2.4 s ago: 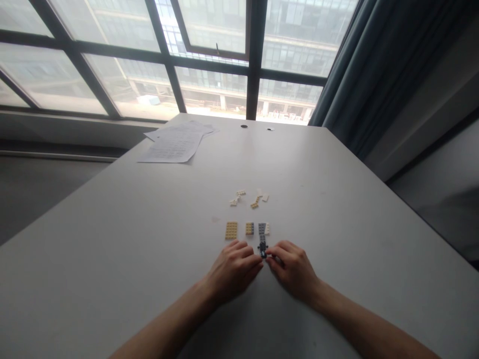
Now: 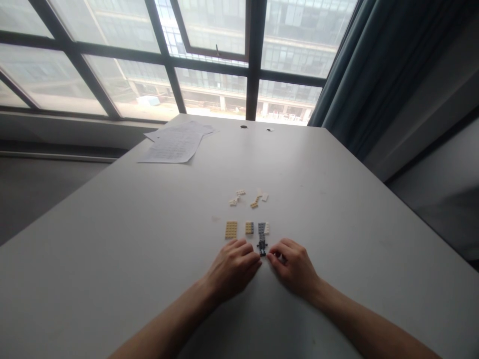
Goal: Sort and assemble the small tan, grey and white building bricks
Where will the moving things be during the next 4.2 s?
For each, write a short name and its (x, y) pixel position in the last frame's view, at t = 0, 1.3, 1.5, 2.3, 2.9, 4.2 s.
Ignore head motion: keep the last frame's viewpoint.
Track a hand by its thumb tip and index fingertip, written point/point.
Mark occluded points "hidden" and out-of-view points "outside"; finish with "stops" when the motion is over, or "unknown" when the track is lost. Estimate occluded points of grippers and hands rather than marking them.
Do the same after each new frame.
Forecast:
tan brick: (254, 204) (252, 204) (253, 203) (243, 238) (235, 252) (235, 252)
tan brick: (257, 198) hidden hidden hidden (258, 199) (244, 246)
left hand: (260, 261)/(256, 266) (231, 206)/(230, 206) (227, 206)/(227, 204) (228, 231)/(234, 231) (229, 255)/(235, 251) (229, 253)/(235, 252)
right hand: (270, 255)/(271, 259) (252, 207)/(255, 205) (253, 206)/(254, 205) (242, 241)/(242, 237) (260, 202)/(262, 195) (246, 251)/(245, 246)

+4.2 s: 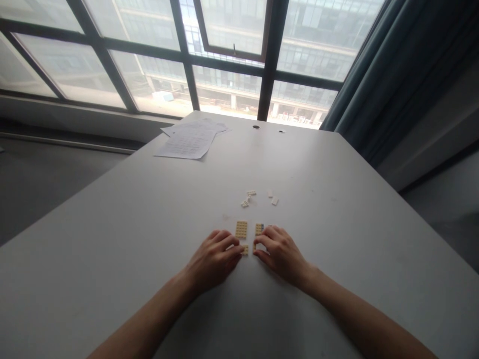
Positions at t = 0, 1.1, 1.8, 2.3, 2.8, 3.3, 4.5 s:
white brick: (244, 204) (244, 204) (270, 219) (280, 233) (281, 232) (288, 217) (282, 221)
left hand: (239, 252)/(245, 252) (234, 227)/(235, 220) (266, 222)/(267, 219) (274, 240)/(279, 240) (277, 235)/(271, 236) (245, 216)/(241, 220) (242, 222)/(240, 225)
right hand: (256, 251)/(254, 246) (275, 248)/(272, 239) (284, 234)/(281, 227) (282, 236)/(281, 228) (283, 235)/(279, 232) (290, 216)/(287, 217) (274, 203)/(275, 196)

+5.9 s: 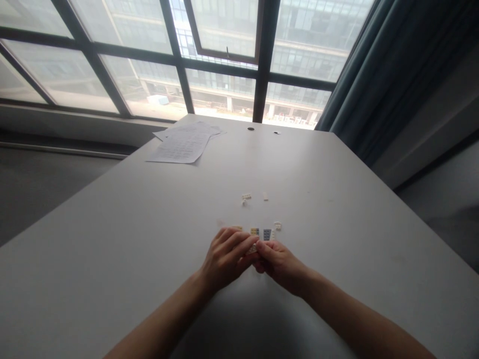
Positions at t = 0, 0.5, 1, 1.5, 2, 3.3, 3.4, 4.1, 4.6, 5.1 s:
wide white plate: (258, 242) (279, 241) (274, 238) stops
narrow white plate: (266, 196) (266, 196) (266, 196) (266, 196) (266, 196) (289, 220) (290, 222) (280, 243) stops
left hand: (257, 253)/(259, 242) (257, 256)/(259, 246) (255, 255)/(258, 249) (255, 254)/(259, 250) (249, 247)/(253, 244) (249, 246)/(253, 245) (249, 247)/(253, 246) stops
right hand: (256, 241)/(254, 261) (280, 247)/(277, 238) (274, 247)/(272, 238) (276, 245)/(274, 238) (273, 224)/(271, 214) (295, 213)/(286, 210) (297, 217)/(287, 214) (280, 252)/(275, 244) (280, 257)/(279, 250) (280, 256)/(278, 249)

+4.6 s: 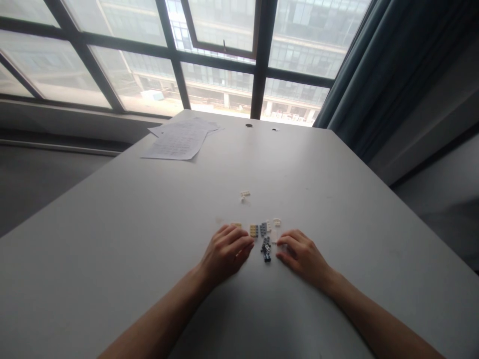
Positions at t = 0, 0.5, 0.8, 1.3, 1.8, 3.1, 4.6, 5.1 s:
left hand: (251, 245)/(254, 245) (251, 246)/(254, 246) (251, 246)/(254, 246) (251, 246)/(254, 246) (252, 247)/(256, 247) (273, 239)/(271, 223) (251, 224)/(249, 215) (249, 198)/(243, 189)
right hand: (279, 253)/(278, 247) (279, 252)/(277, 246) (280, 250)/(278, 246) (281, 246)/(278, 241) (282, 247)/(272, 242) (284, 231)/(277, 221) (282, 229)/(279, 225) (285, 226)/(282, 221)

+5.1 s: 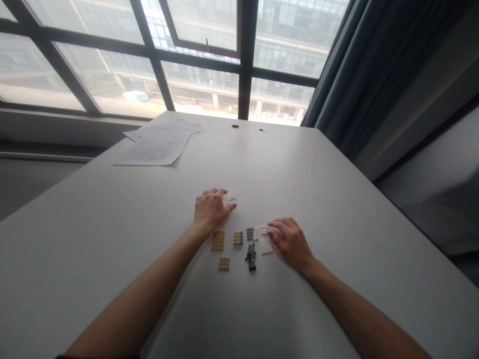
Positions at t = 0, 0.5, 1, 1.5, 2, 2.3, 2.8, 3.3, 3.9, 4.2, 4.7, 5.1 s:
long white studded brick: (230, 197) (236, 204) (260, 209) (274, 226) (285, 222) (287, 243) (270, 265) (270, 263) (270, 264) (270, 264) hidden hidden
small white brick: (226, 206) (226, 206) (226, 206) (226, 206) (226, 206) (226, 206) (226, 206) (226, 206) (227, 205) (254, 218) (267, 255) (272, 251)
left hand: (234, 203)/(227, 194) (238, 204)/(236, 204) (257, 210)/(256, 211) (273, 228)/(271, 230) (252, 230)/(252, 230) (226, 236)/(226, 236) (240, 275)/(245, 267) (230, 259)/(231, 246) (226, 204)/(226, 202) (253, 219)/(252, 219) (266, 255)/(264, 255) (269, 251)/(266, 256)
right hand: (270, 231)/(268, 226) (272, 231)/(268, 226) (271, 232)/(273, 216) (273, 237)/(278, 224) (283, 229)/(285, 217) (290, 248)/(285, 236) (271, 274)/(267, 259) (274, 273)/(266, 255) (274, 268)/(270, 263) (279, 261)/(276, 261) (273, 273)/(273, 273) (274, 276)/(276, 279)

